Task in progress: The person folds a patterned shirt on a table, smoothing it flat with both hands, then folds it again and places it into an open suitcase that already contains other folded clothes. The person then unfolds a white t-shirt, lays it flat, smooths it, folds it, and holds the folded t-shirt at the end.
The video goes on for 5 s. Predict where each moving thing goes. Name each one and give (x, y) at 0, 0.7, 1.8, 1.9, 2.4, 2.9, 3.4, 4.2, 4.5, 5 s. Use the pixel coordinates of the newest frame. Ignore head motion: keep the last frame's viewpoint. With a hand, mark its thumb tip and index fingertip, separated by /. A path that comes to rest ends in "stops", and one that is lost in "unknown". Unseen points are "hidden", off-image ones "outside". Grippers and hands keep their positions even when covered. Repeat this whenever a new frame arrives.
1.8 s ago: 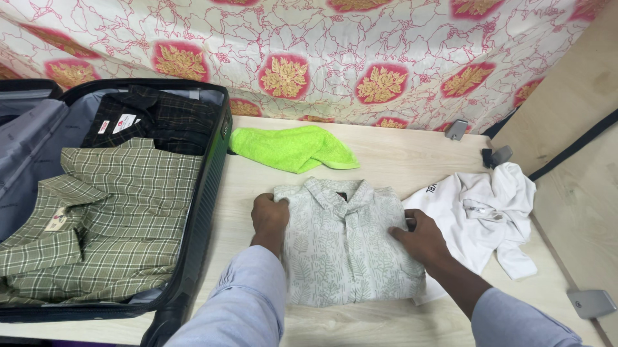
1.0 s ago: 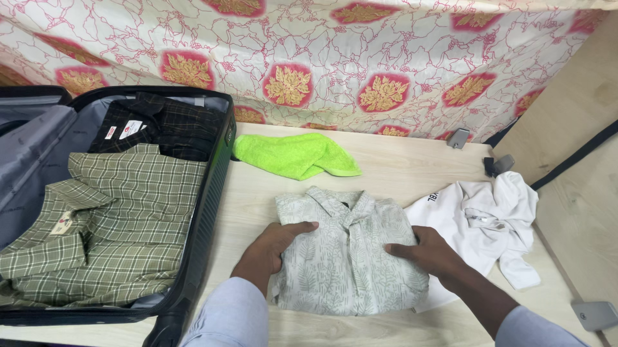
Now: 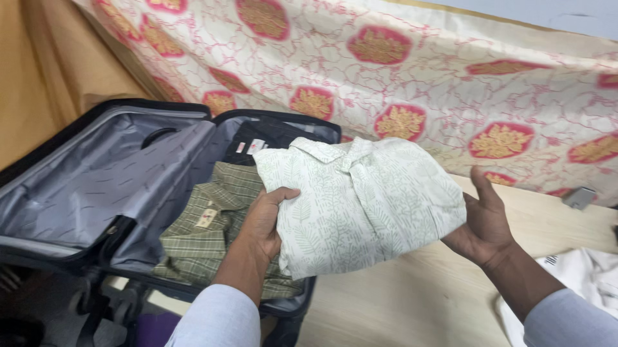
pale green patterned shirt: (355, 204) (266, 216) (264, 225) (264, 223) (265, 223) (267, 220) (268, 220) (266, 226) (255, 228) (253, 211)
left hand: (294, 193)/(291, 177) (211, 222)/(217, 215) (193, 231)/(173, 219) (193, 238)/(180, 216) (199, 255)/(174, 225) (246, 238)/(237, 198) (248, 258)/(242, 208) (253, 253)/(236, 205) (281, 200)/(288, 181) (310, 188)/(310, 170)
right hand: (476, 166)/(419, 179) (281, 199)/(284, 189) (285, 200)/(306, 164) (287, 199)/(305, 163) (296, 206)/(303, 156) (248, 252)/(256, 214) (269, 296)/(253, 238) (271, 295)/(252, 279) (272, 265)/(272, 228) (325, 244)/(338, 205)

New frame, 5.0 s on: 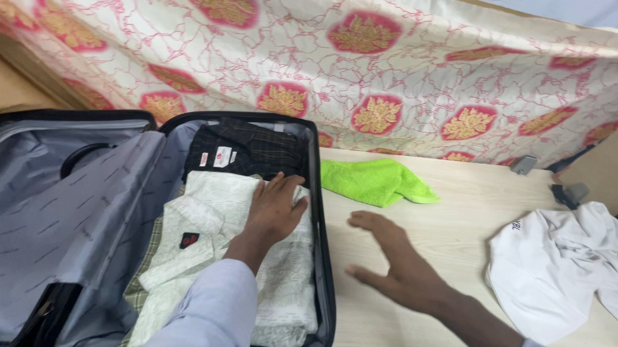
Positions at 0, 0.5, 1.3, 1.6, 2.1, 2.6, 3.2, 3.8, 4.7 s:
white t-shirt: (555, 265) (555, 265) (555, 265) (570, 278) (549, 287) (540, 284) (561, 266) (464, 258) (450, 272)
left hand: (306, 200)/(301, 179) (387, 210)/(387, 205) (408, 228)/(402, 206) (426, 232)/(415, 210) (520, 302)/(500, 272) (487, 288)/(473, 273) outside/(589, 223) (460, 201)/(432, 182) (422, 275)/(432, 232)
right hand: (351, 272)/(354, 222) (452, 255)/(452, 226) (519, 298)/(517, 263) (546, 267)/(537, 262) (566, 266)/(577, 231) (598, 277)/(593, 271) outside (559, 292)/(548, 279) (570, 290)/(594, 275)

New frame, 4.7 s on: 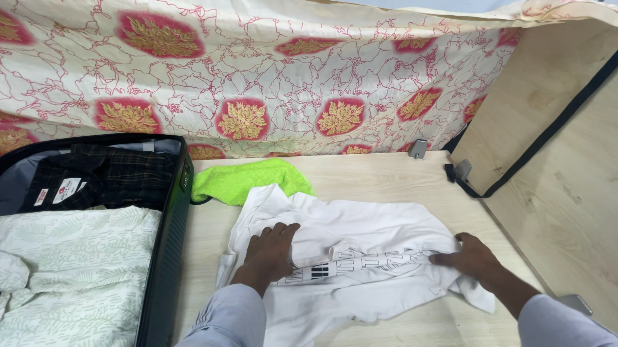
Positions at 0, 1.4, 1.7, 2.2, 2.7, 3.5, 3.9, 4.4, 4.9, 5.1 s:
white t-shirt: (348, 260) (334, 259) (346, 259) (347, 264) (349, 262) (349, 261) (347, 259) (344, 254) (345, 245) (348, 243)
left hand: (288, 273)/(296, 227) (265, 269)/(246, 235) (260, 271)/(235, 237) (253, 273)/(234, 230) (256, 272)/(265, 236) (264, 277)/(268, 235) (293, 255)/(285, 228) (309, 241)/(290, 223) (309, 223)/(291, 210) (279, 197)/(280, 183)
right hand: (430, 258)/(457, 239) (467, 234)/(468, 231) (522, 256)/(527, 260) (502, 236)/(512, 233) (482, 226)/(483, 227) (491, 242)/(500, 214) (421, 242)/(431, 233) (417, 242)/(428, 218) (410, 227)/(421, 204) (409, 222)/(419, 198)

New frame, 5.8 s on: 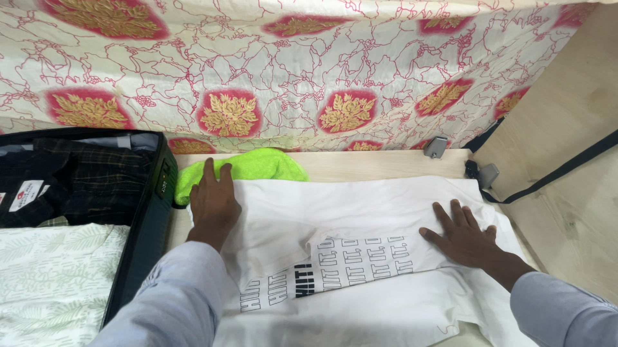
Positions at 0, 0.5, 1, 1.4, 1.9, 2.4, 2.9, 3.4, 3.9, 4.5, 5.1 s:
white t-shirt: (355, 260) (352, 264) (347, 277) (348, 269) (346, 246) (349, 239) (350, 234) (344, 232) stops
left hand: (227, 194)/(227, 164) outside/(334, 302) (274, 345)/(295, 327) (223, 336)/(229, 309) (218, 224)/(215, 193) (269, 255)/(290, 237) (284, 200)/(284, 192) (286, 216)/(293, 191) (291, 226)/(285, 226) stops
right hand: (423, 234)/(437, 205) (394, 317)/(384, 272) outside/(447, 312) (542, 328)/(533, 305) (492, 240)/(516, 217) (448, 271)/(437, 263) (441, 255)/(435, 218) (463, 232)/(457, 202) (475, 205)/(486, 196) (468, 197)/(470, 193) (468, 195)/(471, 205)

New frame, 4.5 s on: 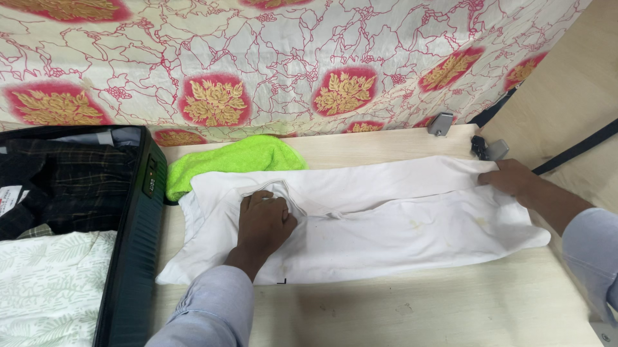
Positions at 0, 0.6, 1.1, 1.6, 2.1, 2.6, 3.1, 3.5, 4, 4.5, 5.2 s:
white t-shirt: (348, 222) (345, 224) (347, 222) (345, 221) (348, 221) (347, 219) (350, 226) (341, 229) (340, 237) (349, 248) (349, 253)
left hand: (289, 218)/(281, 220) (289, 218)/(280, 220) (290, 218)/(282, 220) (287, 220)/(285, 205) (268, 196)/(264, 165) (282, 237)/(268, 210) (221, 271)/(187, 241) (183, 256)/(185, 241) (168, 280)/(177, 284) (175, 307)/(174, 298) (184, 309)/(158, 293)
right hand: (478, 180)/(481, 175) (479, 179)/(482, 189) (487, 171)/(486, 155) (430, 197)/(430, 179) (443, 218)/(422, 184) (335, 254)/(315, 228) (333, 253)/(331, 210) (394, 294)/(375, 264) (442, 276)/(433, 268) (447, 306)/(436, 280) (455, 298)/(448, 287)

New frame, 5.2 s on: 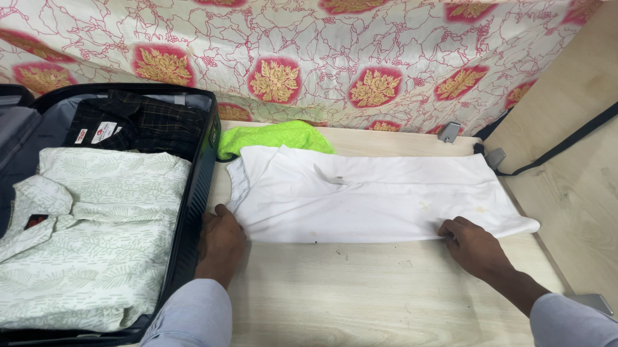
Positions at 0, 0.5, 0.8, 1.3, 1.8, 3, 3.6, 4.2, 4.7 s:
white t-shirt: (370, 198) (371, 196) (371, 196) (371, 197) (371, 195) (371, 203) (365, 201) (363, 195) (351, 201)
left hand: (238, 227)/(219, 213) (230, 211)/(238, 213) (237, 216)/(241, 222) (238, 216)/(240, 219) (237, 218)/(226, 211) (289, 246)/(245, 222) (331, 192)/(338, 172) (350, 177)/(347, 175) (347, 191)/(346, 173)
right hand: (448, 241)/(444, 236) (448, 243)/(446, 237) (422, 239)/(421, 230) (386, 238)/(386, 236) (394, 236)/(395, 231) (426, 245)/(446, 217) (420, 232)/(431, 208) (421, 224)/(431, 203) (481, 195)/(496, 175)

